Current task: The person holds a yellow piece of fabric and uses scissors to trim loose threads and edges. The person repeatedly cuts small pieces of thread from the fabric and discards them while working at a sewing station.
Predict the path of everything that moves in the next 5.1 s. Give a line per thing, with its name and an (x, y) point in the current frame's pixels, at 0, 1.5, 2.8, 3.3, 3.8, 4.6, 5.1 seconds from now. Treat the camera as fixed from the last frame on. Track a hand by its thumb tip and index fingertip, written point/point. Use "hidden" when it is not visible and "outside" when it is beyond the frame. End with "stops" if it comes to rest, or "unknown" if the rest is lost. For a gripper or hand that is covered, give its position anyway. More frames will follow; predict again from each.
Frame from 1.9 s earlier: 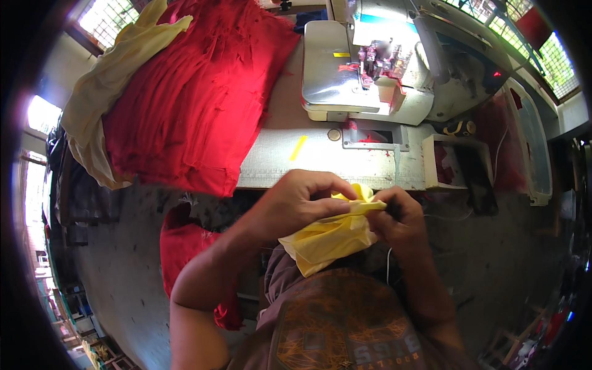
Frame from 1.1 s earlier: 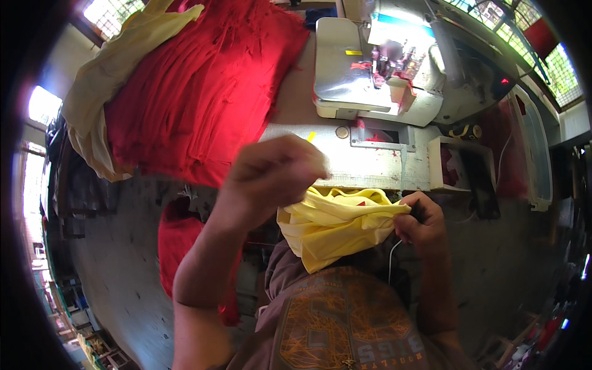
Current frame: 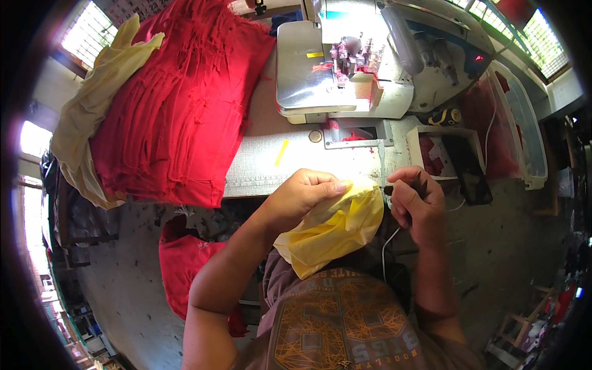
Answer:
yellow fabric garment: (333, 228) (325, 237) (324, 236) (319, 223) (325, 225) (323, 247) (318, 237)
black thread snips: (407, 190) (381, 211) (367, 219) (378, 234) (387, 248) (417, 243) (403, 181)
pale blue knotted cord: (385, 192) hidden (384, 196) (386, 193) (388, 207) (384, 214) hidden
left hand: (343, 185)/(345, 199) (353, 188)/(354, 199) (335, 180)/(338, 193) (150, 144)/(164, 145) (36, 232)/(36, 222) (321, 231)/(314, 221) (288, 218)/(284, 207)
right hand: (397, 185)/(389, 182) (357, 210)/(365, 206) (355, 226)/(354, 222) (364, 216)/(365, 208) (373, 253)/(375, 245) (398, 249)/(402, 243) (383, 180)/(387, 178)

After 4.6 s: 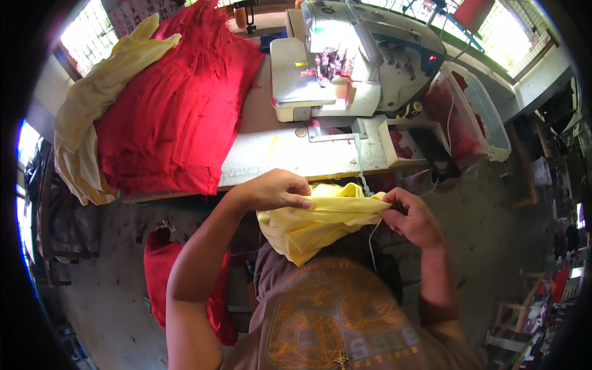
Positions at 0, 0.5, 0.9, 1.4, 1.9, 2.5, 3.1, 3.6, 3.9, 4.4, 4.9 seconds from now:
yellow fabric garment: (314, 220) (310, 207) (316, 202) (307, 199) (315, 191) (321, 192) (316, 184) (315, 186) (315, 187) (310, 196) (314, 194)
black thread snips: (399, 206) (378, 154) (369, 148) (368, 148) (374, 149) (372, 149) (404, 140) (480, 195) (425, 179) (358, 163) (374, 160)
pale blue knotted cord: (365, 185) hidden hidden hidden hidden hidden (375, 162) (415, 177) hidden hidden hidden
left hand: (312, 204)/(304, 201) (283, 191)/(280, 180) (330, 170)/(321, 149) (303, 154)/(302, 159) (317, 159)/(317, 166) (329, 167)/(322, 153) (313, 152)/(319, 156) (310, 150)/(316, 153) (315, 155)/(318, 159) (312, 165)/(309, 169) (251, 105)/(260, 115)
right hand: (382, 214)/(385, 209) (362, 154)/(365, 153) (350, 150)/(353, 149) (352, 152)/(354, 151) (358, 154)/(360, 153) (356, 155)/(357, 155) (389, 140)/(382, 130) (525, 191)/(526, 187) unknown

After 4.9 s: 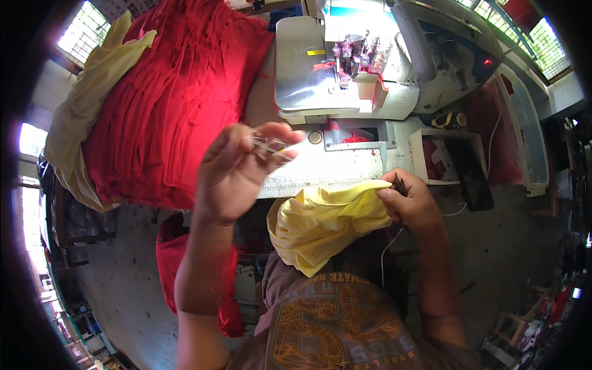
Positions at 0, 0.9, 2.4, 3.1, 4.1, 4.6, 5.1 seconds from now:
yellow fabric garment: (324, 222) (328, 218) (326, 238) (331, 223) (331, 229) (325, 231) (326, 233)
black thread snips: (400, 187) (537, 307) (397, 208) (404, 200) (416, 216) (398, 218) (406, 209)
left hand: (235, 135)/(250, 148) (335, 167)/(328, 179) (365, 197)/(359, 196) (369, 177)/(370, 185) (362, 189)/(357, 203) (355, 188)/(351, 202) (351, 188)/(343, 196)

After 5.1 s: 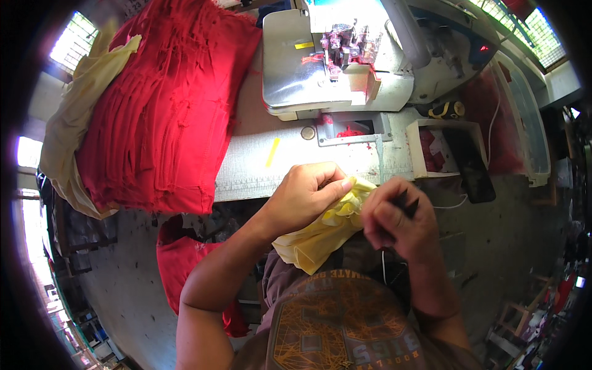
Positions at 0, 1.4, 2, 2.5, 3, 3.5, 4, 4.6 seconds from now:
yellow fabric garment: (324, 231) (323, 219) (327, 234) (316, 240) (324, 219) (321, 224) (324, 224) (326, 221)
black thread snips: (406, 205) (413, 192) (388, 245) (422, 193) (451, 181) (390, 216) (399, 216) (455, 173)
left hand: (348, 184)/(340, 193) (337, 181)/(333, 192) (358, 187)/(344, 197) (357, 194)/(343, 205) (331, 169)/(324, 188) (343, 165)/(347, 181) (357, 170)/(351, 185) (341, 194)/(332, 198)
right hand: (374, 212)/(368, 210) (389, 198)/(384, 190) (357, 249)/(373, 253) (416, 190)/(401, 209) (431, 173)/(429, 189) (366, 213)/(367, 198) (372, 219)/(378, 213) (450, 163)/(435, 169)

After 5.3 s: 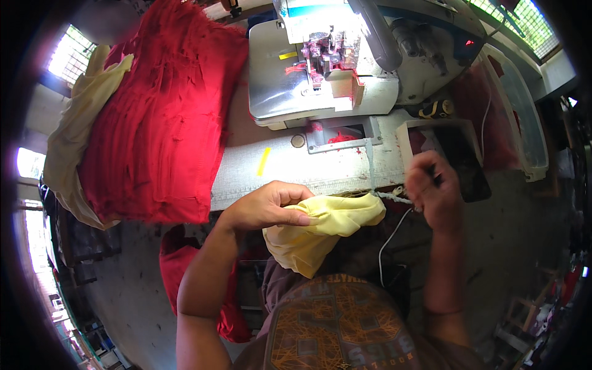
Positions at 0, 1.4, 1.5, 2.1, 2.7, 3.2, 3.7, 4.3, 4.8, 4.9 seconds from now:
yellow fabric garment: (317, 229) (304, 239) (304, 239) (310, 230) (313, 225) (305, 226) (302, 228) (308, 224) stops
black thread snips: (433, 174) (362, 204) (361, 204) (373, 193) (379, 186) (346, 202) (337, 200) (384, 171) (378, 188) (388, 182)
left hand: (310, 221)/(320, 212) (316, 228)/(313, 218) (316, 227)/(314, 218) (324, 201)/(319, 212) (323, 188)/(326, 206) (309, 176)/(324, 178) (311, 178)/(325, 182) (306, 190)/(316, 201) (271, 200)/(276, 202) (278, 206)/(282, 203)
right hand: (406, 176)/(406, 175) (338, 217)/(337, 216) (338, 216)/(338, 215) (349, 202)/(353, 199) (363, 190)/(360, 180) (341, 208)/(342, 216) (332, 206)/(335, 216) (369, 178)/(359, 173) (358, 195)/(363, 195) (363, 190)/(368, 192)

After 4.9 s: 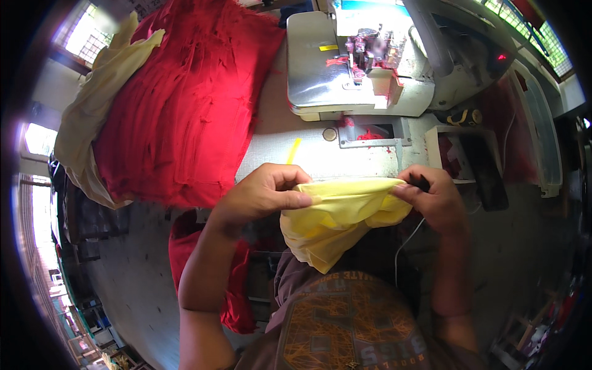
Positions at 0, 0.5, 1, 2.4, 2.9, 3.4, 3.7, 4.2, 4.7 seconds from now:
yellow fabric garment: (338, 217) (319, 220) (318, 224) (336, 224) (311, 229) stops
black thread snips: (419, 183) (388, 187) (355, 191) (522, 174) (342, 213) (302, 191) (437, 149) (438, 163) (458, 163)
pale blue knotted cord: hidden hidden hidden (438, 196) (396, 187) (397, 202) (397, 211) (394, 203) (408, 201)
bunch of loose pale threads: hidden hidden hidden (187, 227) (162, 250) (141, 272) (168, 244) (208, 260) (276, 274)
left hand: (311, 197)/(314, 195) (286, 177)/(282, 170) (288, 191)/(275, 185) (65, 217)/(67, 216) unknown
right hand: (395, 189)/(399, 192) (370, 228)/(370, 221) (338, 194)/(345, 193) (513, 162)/(500, 151) (345, 225)/(333, 196) (312, 204)/(309, 191) (435, 158)/(420, 129) (442, 180)/(431, 141) (457, 181)/(449, 142)

